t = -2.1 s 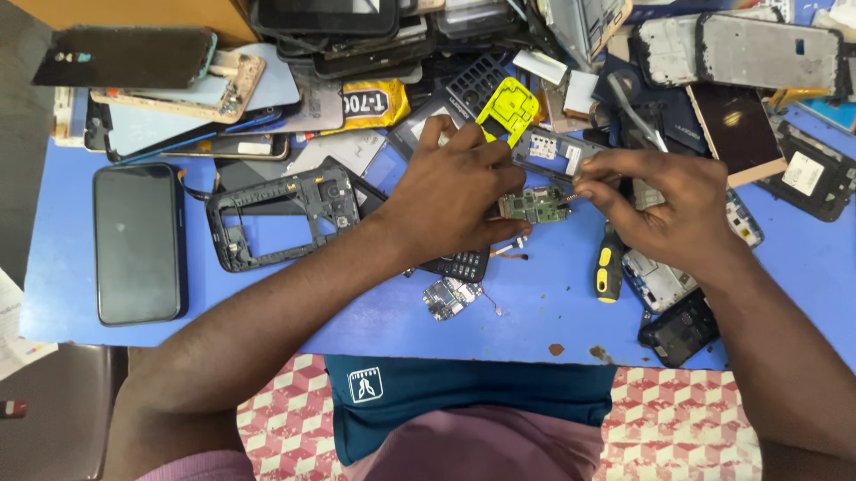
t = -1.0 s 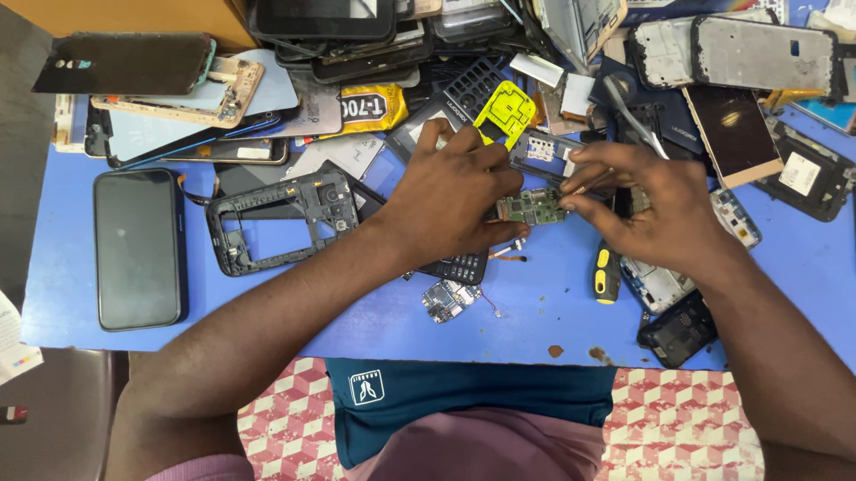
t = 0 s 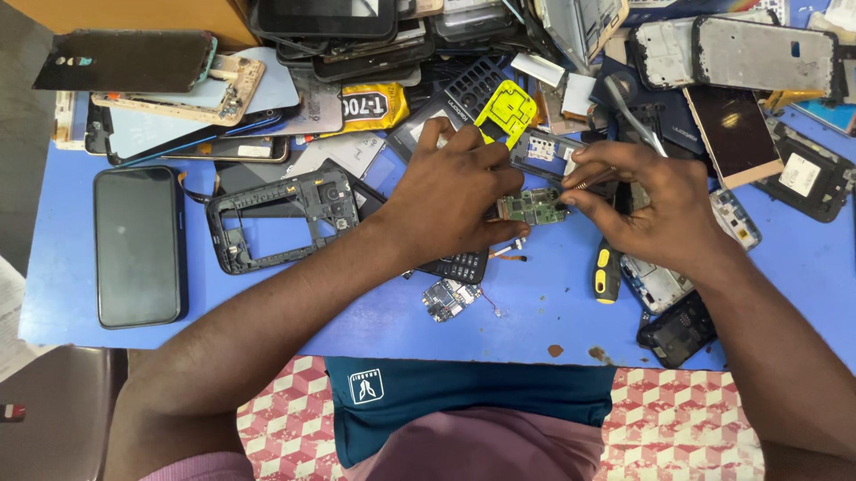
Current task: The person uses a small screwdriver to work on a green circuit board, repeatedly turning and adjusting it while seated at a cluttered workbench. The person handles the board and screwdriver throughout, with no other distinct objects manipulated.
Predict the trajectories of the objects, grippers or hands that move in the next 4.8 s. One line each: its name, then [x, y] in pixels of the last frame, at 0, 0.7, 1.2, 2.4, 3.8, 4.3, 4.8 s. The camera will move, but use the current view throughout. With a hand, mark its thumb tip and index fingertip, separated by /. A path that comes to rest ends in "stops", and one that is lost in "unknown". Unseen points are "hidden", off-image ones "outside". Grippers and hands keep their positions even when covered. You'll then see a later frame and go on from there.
thin metal screwdriver-like tool: [586, 184] [583, 184] [582, 182] [569, 190] [575, 186] [568, 186] [567, 188]
right hand: [569, 197]/[580, 149] [566, 200]/[579, 149] [567, 197]/[579, 148] [561, 207]/[563, 162] [567, 201]/[572, 154] stops

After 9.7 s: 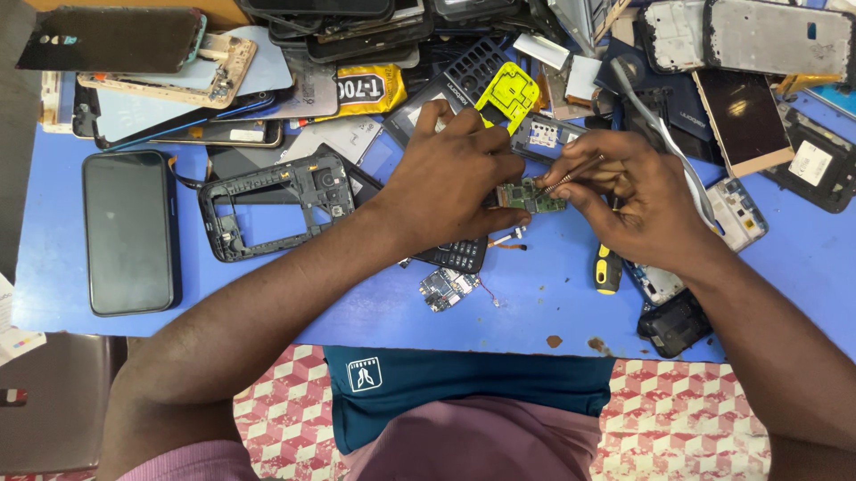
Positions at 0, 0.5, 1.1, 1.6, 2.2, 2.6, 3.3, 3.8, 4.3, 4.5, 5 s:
thin metal screwdriver-like tool: [570, 175] [571, 174] [568, 177] [581, 174] [578, 177] [578, 168] [580, 168] [581, 170] [585, 167] stops
right hand: [564, 189]/[570, 147] [566, 186]/[574, 139] [563, 190]/[571, 149] [571, 188]/[579, 144] [568, 193]/[574, 148] [572, 179]/[582, 145] [576, 176]/[585, 144] [575, 177]/[580, 136] stops

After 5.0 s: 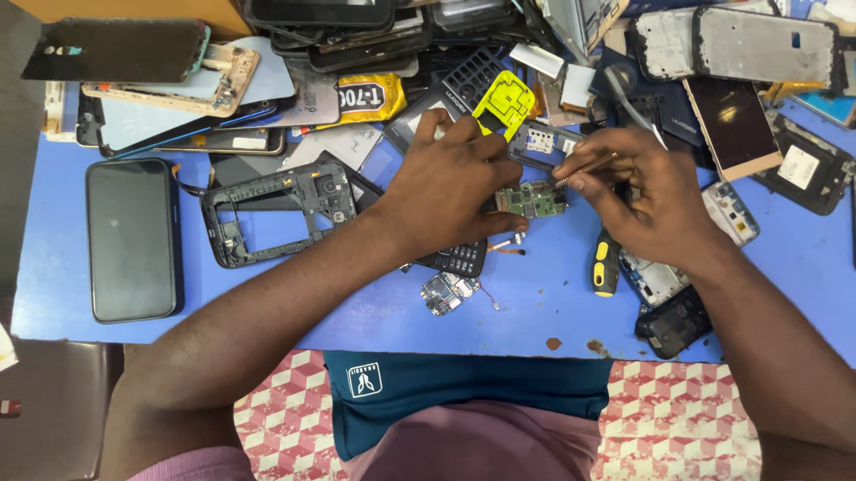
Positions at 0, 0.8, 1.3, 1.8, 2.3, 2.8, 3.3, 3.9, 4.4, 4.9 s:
thin metal screwdriver-like tool: [586, 168] [586, 168] [585, 170] [582, 180] [582, 165] [586, 160] [614, 156] [596, 168] [584, 173] [568, 189]
right hand: [576, 178]/[583, 144] [576, 178]/[589, 156] [578, 174]/[592, 164] [572, 187]/[583, 175] [577, 170]/[591, 157] [582, 165]/[598, 149] [599, 159]/[618, 138] [580, 175]/[595, 152] [572, 180]/[584, 161] [560, 197]/[564, 176]

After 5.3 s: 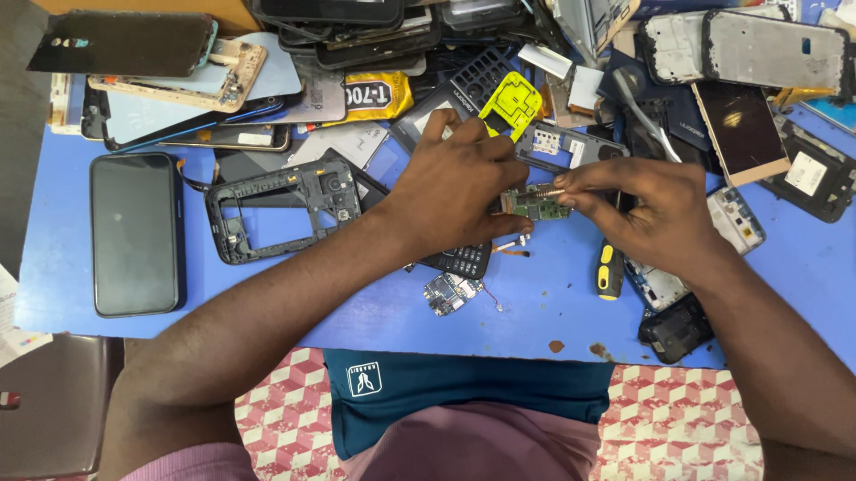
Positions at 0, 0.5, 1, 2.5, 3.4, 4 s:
thin metal screwdriver-like tool: [567, 191] [567, 192] [566, 192] [565, 191] [576, 188] [586, 184]
right hand: [568, 199]/[572, 182] [569, 198]/[573, 181] [568, 199]/[572, 183] [569, 199]/[568, 181] [574, 194]/[577, 177] [580, 188]/[586, 172]

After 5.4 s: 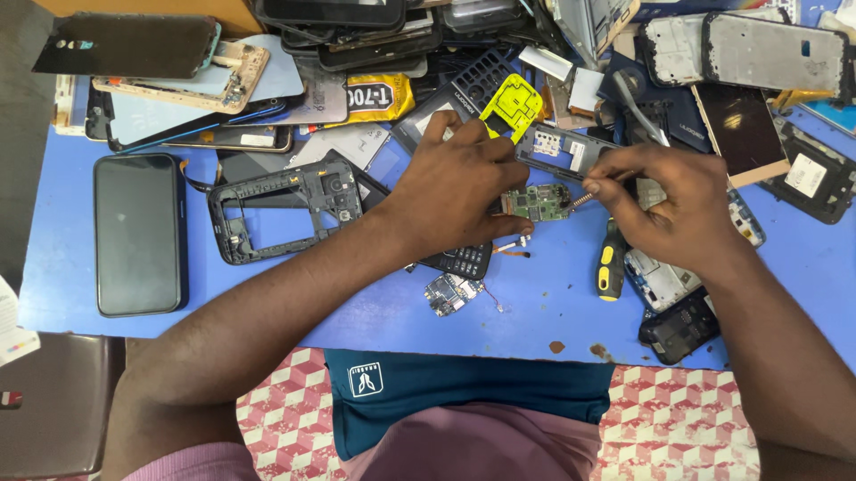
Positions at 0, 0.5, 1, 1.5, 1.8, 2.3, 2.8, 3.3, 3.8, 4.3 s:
right hand: [592, 182]/[599, 169] [593, 184]/[597, 171] [590, 186]/[597, 174] [592, 185]/[598, 174] [592, 184]/[600, 174] [592, 186]/[601, 177] [589, 195]/[591, 185] [598, 189]/[602, 178] stops

